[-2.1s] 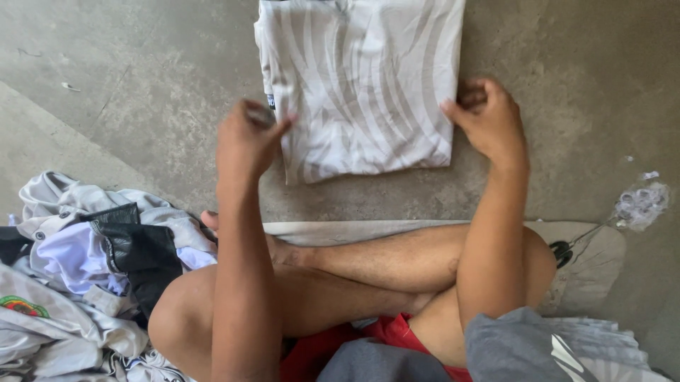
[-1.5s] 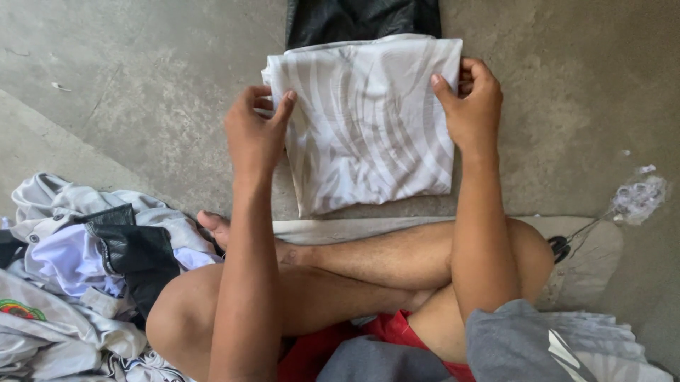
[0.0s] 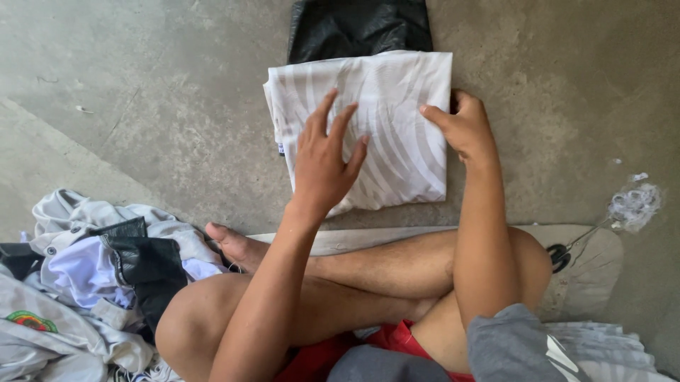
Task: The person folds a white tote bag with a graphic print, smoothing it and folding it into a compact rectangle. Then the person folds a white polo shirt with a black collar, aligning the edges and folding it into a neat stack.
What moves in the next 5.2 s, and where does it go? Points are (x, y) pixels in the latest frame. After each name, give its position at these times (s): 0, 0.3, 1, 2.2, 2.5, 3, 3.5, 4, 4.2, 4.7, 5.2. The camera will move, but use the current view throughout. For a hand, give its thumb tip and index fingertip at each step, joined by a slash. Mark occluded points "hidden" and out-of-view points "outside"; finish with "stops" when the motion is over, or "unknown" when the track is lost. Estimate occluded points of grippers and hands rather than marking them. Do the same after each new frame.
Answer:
white polo shirt with black collar: (363, 110) (351, 114) (377, 144) (363, 105) (361, 107) (354, 105) (352, 110) (352, 107) (361, 130) stops
left hand: (365, 138)/(355, 103) (382, 141)/(363, 107) (361, 137)/(369, 134) (278, 103)/(275, 110) (301, 117)/(289, 123) (273, 105)/(277, 111) (255, 98)/(261, 107) (283, 99)/(276, 119) (293, 133)/(280, 141) (279, 105)/(279, 100) (272, 113)/(273, 111)
right hand: (416, 107)/(432, 94) (381, 135)/(394, 114) (424, 99)/(419, 86) (424, 88)/(436, 82) (423, 100)/(430, 103) (422, 95)/(423, 83) (426, 79)/(430, 90) (420, 98)/(436, 76) (426, 130)/(444, 116) (430, 88)/(435, 71) (426, 84)/(436, 72)

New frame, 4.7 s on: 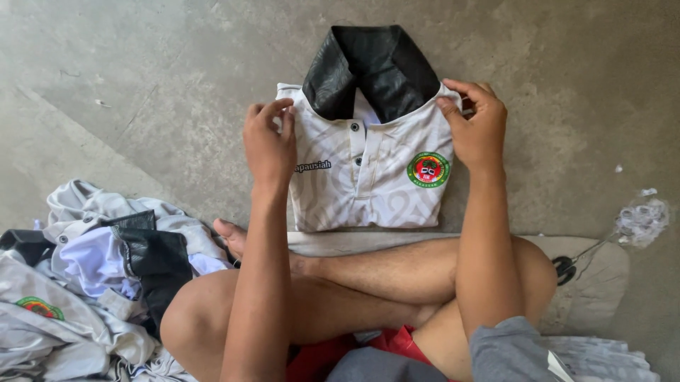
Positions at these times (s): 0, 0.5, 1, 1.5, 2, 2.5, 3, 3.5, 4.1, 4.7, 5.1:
white polo shirt with black collar: (368, 138) (364, 139) (360, 135) (358, 135) (358, 134) (358, 145) (362, 132) (364, 146) (368, 152) (367, 139) (362, 154)
left hand: (290, 109)/(290, 105) (283, 117)/(284, 115) (285, 103)/(285, 111) (279, 103)/(277, 115) (297, 148)/(278, 147) (318, 232)/(302, 224) (314, 216)/(295, 197) (301, 196)/(291, 193) (311, 214)/(310, 211) (315, 209)/(294, 200) (319, 235)/(302, 214)
right hand: (438, 99)/(444, 82) (435, 94)/(445, 83) (430, 99)/(465, 66) (358, 157)/(349, 126) (362, 154)/(356, 138) (422, 222)/(434, 204) (424, 195)/(440, 179) (429, 228)/(449, 200) (286, 202)/(283, 168) (435, 178)/(468, 152) (417, 212)/(431, 192)

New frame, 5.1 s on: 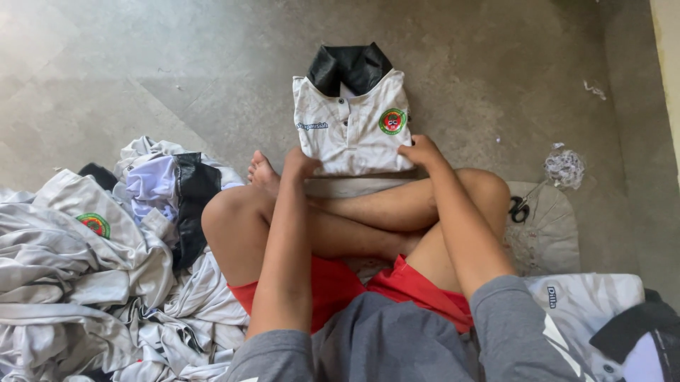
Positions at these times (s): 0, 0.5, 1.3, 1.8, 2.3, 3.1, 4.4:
left hand: (322, 161)/(309, 153) (319, 162)/(297, 152) (353, 203)/(343, 190) (364, 193)/(360, 189) (350, 152)/(349, 143) (341, 111)/(343, 104) (343, 108)/(335, 99)
right hand: (394, 149)/(403, 142) (400, 160)/(427, 139) (402, 191)/(421, 181) (386, 180)/(408, 176) (379, 161)/(385, 161) (353, 95)/(347, 94) (339, 95)/(342, 92)

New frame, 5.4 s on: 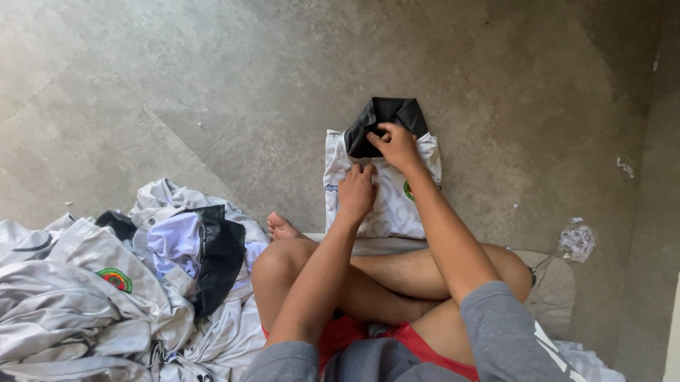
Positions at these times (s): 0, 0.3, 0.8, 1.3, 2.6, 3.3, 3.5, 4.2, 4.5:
white polo shirt with black collar: (384, 170) (384, 170) (381, 170) (381, 168) (385, 170) (383, 147) (382, 149) (386, 163) (386, 167)
left hand: (376, 185)/(372, 175) (374, 186)/(372, 174) (371, 184)/(372, 174) (372, 183)/(370, 172) (356, 216)/(338, 217) (343, 204)/(325, 196) (340, 204)/(325, 198) (334, 225)/(326, 218) (350, 262)/(337, 244)
right hand: (366, 134)/(377, 127) (381, 109)/(372, 131) (347, 103)/(349, 112) (359, 132)/(374, 119) (422, 203)/(433, 193) (430, 201)/(445, 190) (429, 205)/(440, 196) (436, 216)/(448, 201) (404, 279)/(418, 264)

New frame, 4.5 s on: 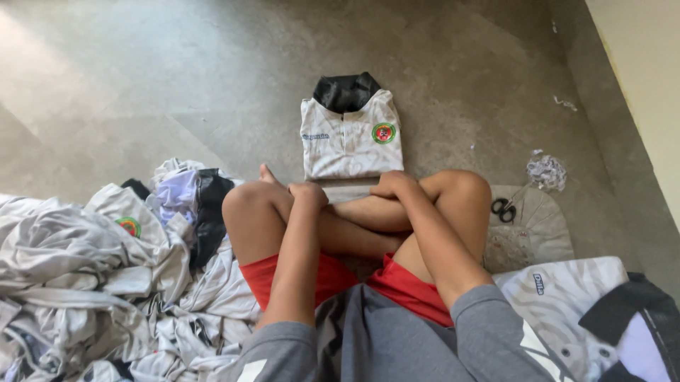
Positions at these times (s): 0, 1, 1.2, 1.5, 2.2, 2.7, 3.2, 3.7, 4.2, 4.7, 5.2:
left hand: (325, 200)/(314, 192) (361, 215)/(342, 220) (361, 207)/(340, 217) (322, 160)/(308, 158) (314, 148)/(306, 155) (309, 144)/(304, 152) (315, 153)/(304, 153) (311, 115)/(309, 117) (310, 111)/(310, 114) (311, 113)/(302, 118) (320, 153)/(313, 164)
right hand: (366, 193)/(383, 189) (399, 203)/(425, 211) (401, 200)/(422, 210) (395, 165)/(402, 170) (388, 150)/(400, 156) (392, 148)/(402, 148) (397, 157)/(411, 153) (392, 116)/(398, 108) (384, 106)/(391, 110) (397, 108)/(410, 108) (387, 145)/(395, 149)

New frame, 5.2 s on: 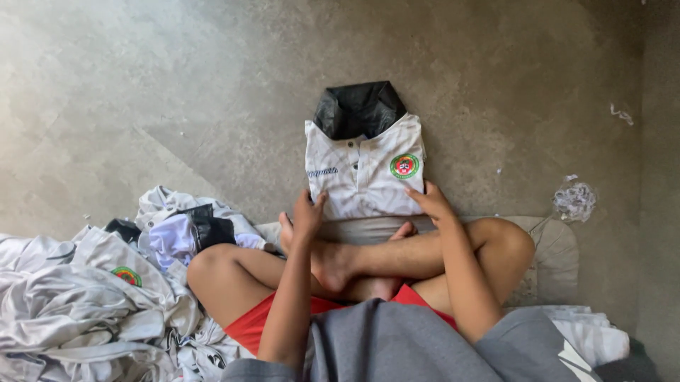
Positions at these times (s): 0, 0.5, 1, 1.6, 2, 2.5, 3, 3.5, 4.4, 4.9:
white polo shirt with black collar: (363, 157) (364, 158) (362, 163) (362, 155) (364, 150) (360, 144) (357, 141) (358, 140) (361, 158) (370, 164)
left hand: (324, 192)/(316, 200) (331, 205)/(310, 189) (330, 186)/(321, 164) (355, 134)/(338, 115) (347, 134)/(329, 112) (342, 131)/(322, 112) (337, 129)/(324, 110) (329, 135)/(320, 115) (316, 155)/(300, 144) (328, 192)/(319, 183)
right hand: (401, 187)/(409, 182) (406, 193)/(425, 183) (391, 179)/(406, 155) (364, 139)/(365, 136) (348, 118)/(349, 107) (343, 112)/(346, 108) (343, 110)/(348, 109) (315, 140)/(315, 126) (410, 183)/(424, 173) (414, 195)/(425, 183)

